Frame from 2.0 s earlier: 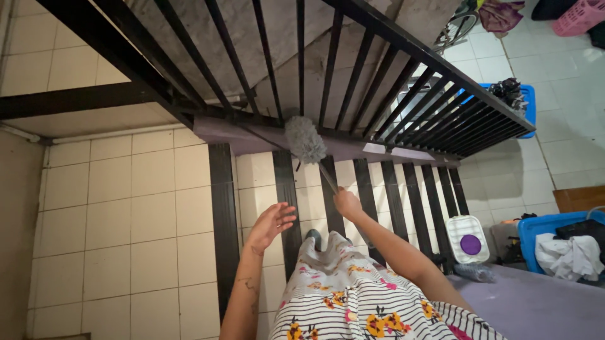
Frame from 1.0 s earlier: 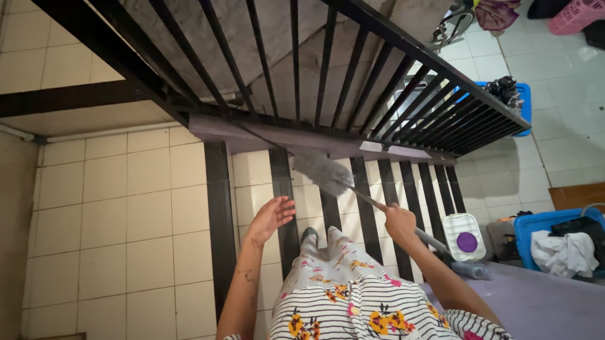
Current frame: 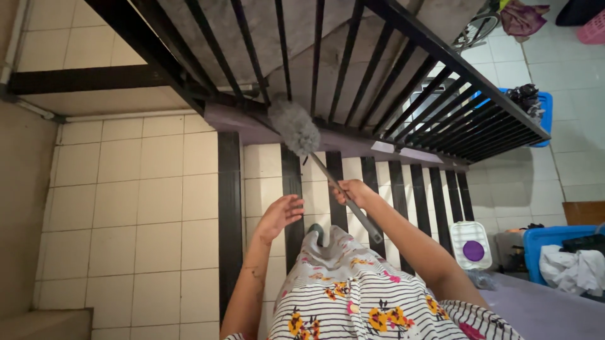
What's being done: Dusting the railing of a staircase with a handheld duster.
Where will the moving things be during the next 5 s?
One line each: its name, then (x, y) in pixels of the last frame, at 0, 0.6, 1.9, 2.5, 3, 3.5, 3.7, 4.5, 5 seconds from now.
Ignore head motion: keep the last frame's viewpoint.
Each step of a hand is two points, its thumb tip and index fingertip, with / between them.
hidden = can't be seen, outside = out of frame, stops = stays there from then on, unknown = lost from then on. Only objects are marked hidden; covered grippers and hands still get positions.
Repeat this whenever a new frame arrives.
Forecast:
gray fluffy duster with long handle: (317, 161) (315, 156) (310, 158) (309, 161) (310, 158) (313, 157) (312, 158) (330, 178) (300, 149)
left hand: (288, 196)/(296, 196) (322, 163)/(330, 163) (310, 160)/(318, 157) (312, 162)/(319, 161) (312, 162)/(317, 159) (318, 160)/(322, 162) (314, 161)/(322, 161) (333, 177)/(338, 179) (307, 159)/(315, 159)
right hand: (340, 183)/(332, 185) (333, 183)/(324, 182) (331, 203)/(331, 198) (340, 209)/(326, 204) (335, 208)/(323, 195) (321, 205)/(333, 201) (329, 206)/(327, 200) (371, 222)/(361, 220) (350, 225)/(346, 221)

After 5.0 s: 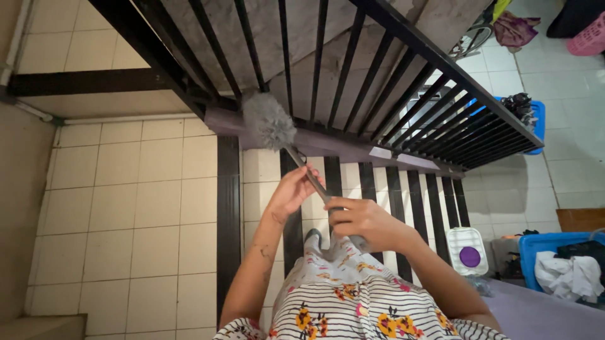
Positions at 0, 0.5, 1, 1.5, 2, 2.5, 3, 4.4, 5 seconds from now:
gray fluffy duster with long handle: (297, 159) (285, 163) (289, 163) (261, 171) (274, 165) (283, 170) (311, 179) (337, 188) (387, 202)
left hand: (304, 167)/(311, 167) (287, 161)/(293, 163) (290, 162)/(296, 165) (275, 177)/(279, 177) (288, 169)/(292, 172) (300, 183)/(298, 181) (283, 198)/(281, 193) stops
right hand: (346, 237)/(343, 233) (306, 214)/(308, 209) (299, 223)/(313, 216) (313, 242)/(319, 222) (332, 241)/(317, 208) (340, 222)/(333, 206) (360, 239)/(357, 222) (377, 247)/(376, 230) (400, 246)/(403, 235)

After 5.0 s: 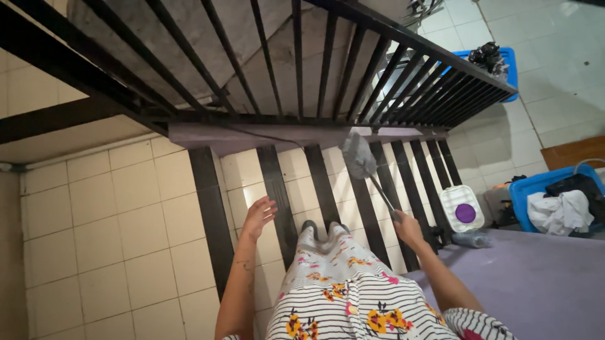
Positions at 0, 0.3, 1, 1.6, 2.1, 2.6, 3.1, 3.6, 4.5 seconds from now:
gray fluffy duster with long handle: (372, 178) (361, 172) (323, 157) (316, 157) (312, 155) (310, 156) (317, 152) stops
left hand: (269, 199)/(270, 193) (273, 195)/(275, 189) (270, 196)/(272, 191) (270, 198)/(272, 193) (271, 198)/(273, 193) (288, 193)/(291, 188) (289, 191)/(292, 187) stops
right hand: (393, 220)/(395, 208) (400, 230)/(398, 214) (365, 203)/(365, 192) (350, 193)/(348, 200) (333, 195)/(337, 198) (340, 190)/(329, 195) (340, 191)/(345, 195) (346, 195)/(345, 198) (346, 195)/(337, 201)

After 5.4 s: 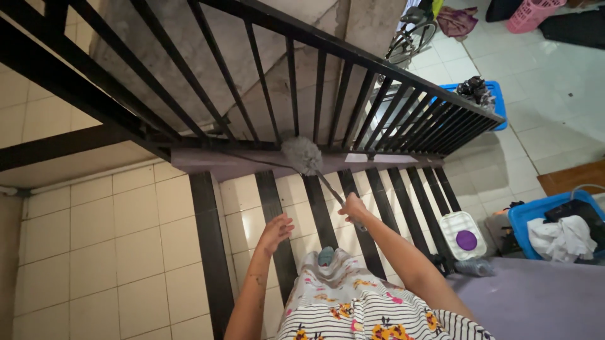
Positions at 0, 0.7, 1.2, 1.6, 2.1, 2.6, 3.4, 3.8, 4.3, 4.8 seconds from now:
gray fluffy duster with long handle: (321, 178) (316, 178) (319, 188) (336, 199) (359, 209) (344, 179) (328, 181) (322, 181) (322, 172) (351, 149)
left hand: (286, 216)/(288, 211) (284, 216)/(287, 212) (288, 218)/(291, 213) (290, 215)/(293, 210) (292, 211)/(295, 207) (291, 208)/(293, 204) (298, 202)/(301, 199) (311, 202)/(314, 200) (328, 182)/(338, 183) (346, 162)/(354, 167)
right hand: (337, 210)/(347, 202) (342, 206)/(340, 211) (347, 222)/(343, 227) (375, 235)/(371, 242) (389, 243)/(391, 239) (374, 218)/(371, 207) (350, 209)/(350, 208) (331, 209)/(334, 214) (339, 196)/(333, 201) (391, 192)/(373, 183)

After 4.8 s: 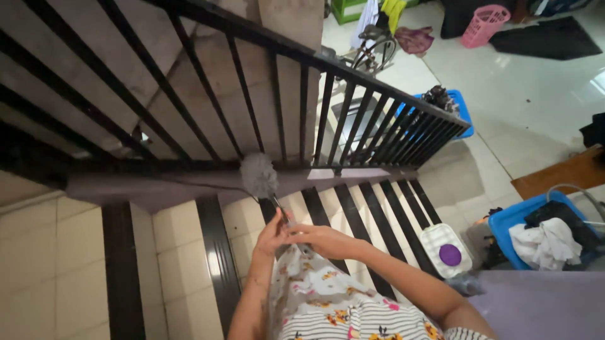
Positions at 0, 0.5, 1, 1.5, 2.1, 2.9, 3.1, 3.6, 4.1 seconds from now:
gray fluffy duster with long handle: (274, 199) (284, 203) (285, 198) (284, 198) (283, 195) (287, 201) (284, 202) (289, 201) (292, 209)
left hand: (279, 209)/(289, 214) (286, 212)/(294, 205) (286, 202)/(295, 205) (290, 206)/(301, 207) (288, 207)/(297, 199) (290, 206)/(299, 199) (286, 207)/(299, 205) (293, 210)/(302, 204) (294, 214)/(304, 216)
right hand: (310, 249)/(285, 243) (309, 248)/(305, 241) (314, 247)/(302, 244) (306, 240)/(301, 228) (302, 239)/(309, 230) (303, 240)/(302, 229) (315, 239)/(297, 235) (309, 242)/(306, 231) (317, 251)/(308, 248)

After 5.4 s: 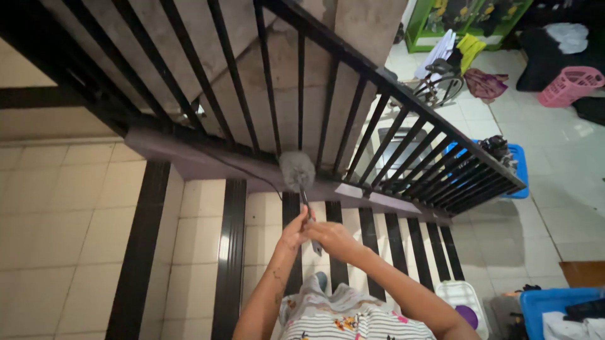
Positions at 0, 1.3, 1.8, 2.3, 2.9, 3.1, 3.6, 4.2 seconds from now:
gray fluffy duster with long handle: (303, 195) (309, 235) (296, 216) (296, 215) (289, 212) stops
left hand: (307, 201)/(314, 206) (314, 239)/(325, 238) (303, 227)/(315, 222) (303, 229)/(314, 226) (293, 223)/(303, 222) (296, 226)/(305, 222) (295, 221)/(304, 222) (295, 226)/(303, 228)
right hand: (318, 240)/(309, 236) (308, 277)/(308, 271) (314, 273)/(303, 267) (306, 256)/(297, 249) (294, 255)/(298, 249) (292, 257)/(293, 248) (299, 256)/(295, 250) (298, 261)/(289, 256)

